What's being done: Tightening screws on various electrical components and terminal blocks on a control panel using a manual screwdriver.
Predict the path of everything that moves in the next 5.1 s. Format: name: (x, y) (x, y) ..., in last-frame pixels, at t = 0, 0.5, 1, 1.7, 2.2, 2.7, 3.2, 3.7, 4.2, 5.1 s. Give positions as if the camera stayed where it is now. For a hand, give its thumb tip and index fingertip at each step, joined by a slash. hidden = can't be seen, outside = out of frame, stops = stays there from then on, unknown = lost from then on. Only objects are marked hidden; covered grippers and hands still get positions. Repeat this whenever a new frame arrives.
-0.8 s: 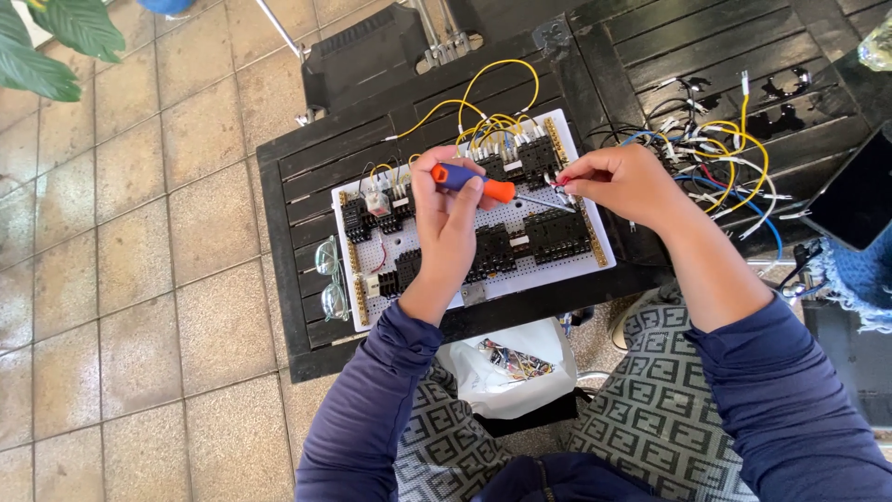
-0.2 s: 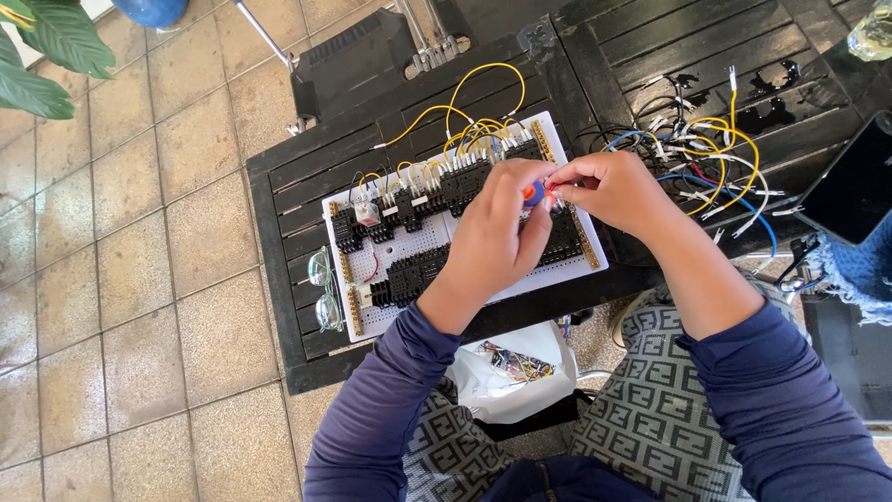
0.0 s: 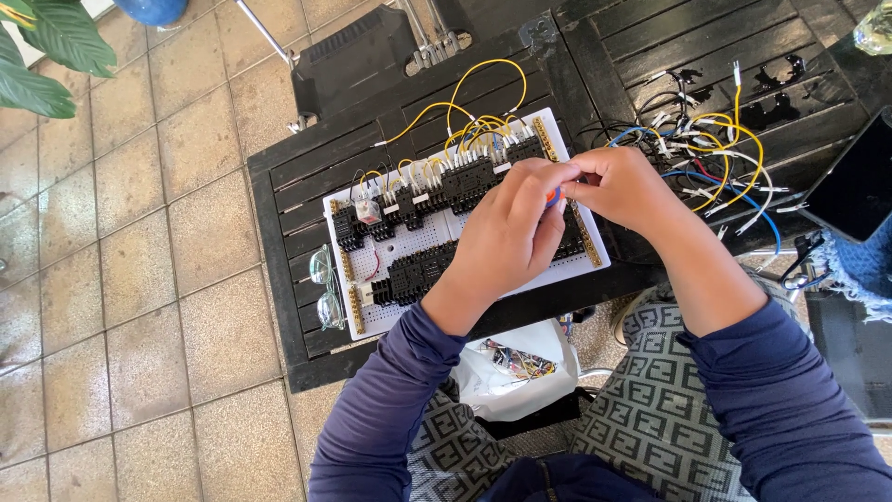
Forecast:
left hand: (555, 199)/(567, 177) (569, 205)/(609, 174) (594, 200)/(589, 168) (593, 204)/(580, 176) (559, 184)/(556, 183) (562, 190)/(563, 189) (564, 192)/(565, 189) (562, 192)/(567, 183) stops
right hand: (564, 185)/(563, 182) (581, 186)/(572, 191) (575, 196)/(590, 199) (576, 198)/(591, 198) (578, 193)/(598, 202) (570, 194)/(578, 202) (577, 195)/(581, 201) (571, 191)/(574, 195) (573, 196)/(577, 200) (578, 203)/(577, 203)

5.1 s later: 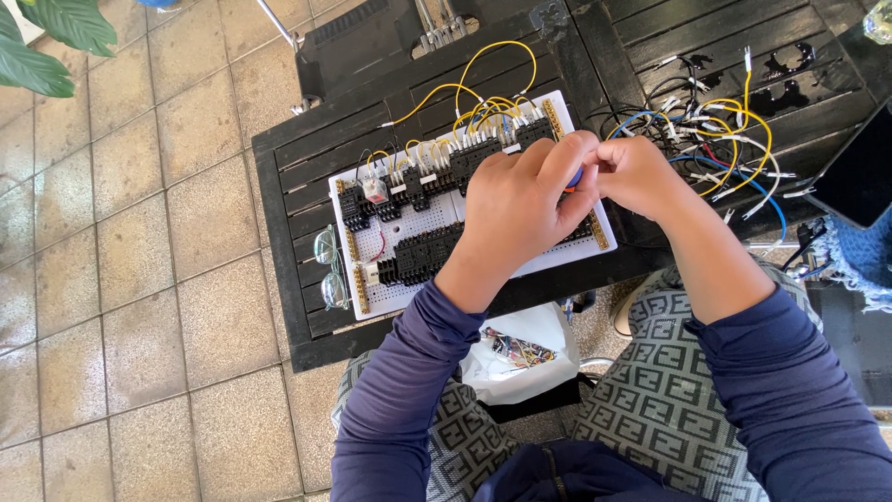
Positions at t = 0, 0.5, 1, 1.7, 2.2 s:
blue and orange screwdriver: (574, 179) (596, 164) (590, 155) (605, 169) (591, 168)
left hand: (577, 163)/(585, 152) (602, 167)/(610, 122) (613, 171)/(624, 129) (609, 171)/(636, 120) (612, 171)/(609, 121)
right hand: (585, 185)/(585, 185) (589, 181)/(587, 178) (585, 182)/(591, 186) (595, 175)/(593, 173) (660, 181)/(635, 169)

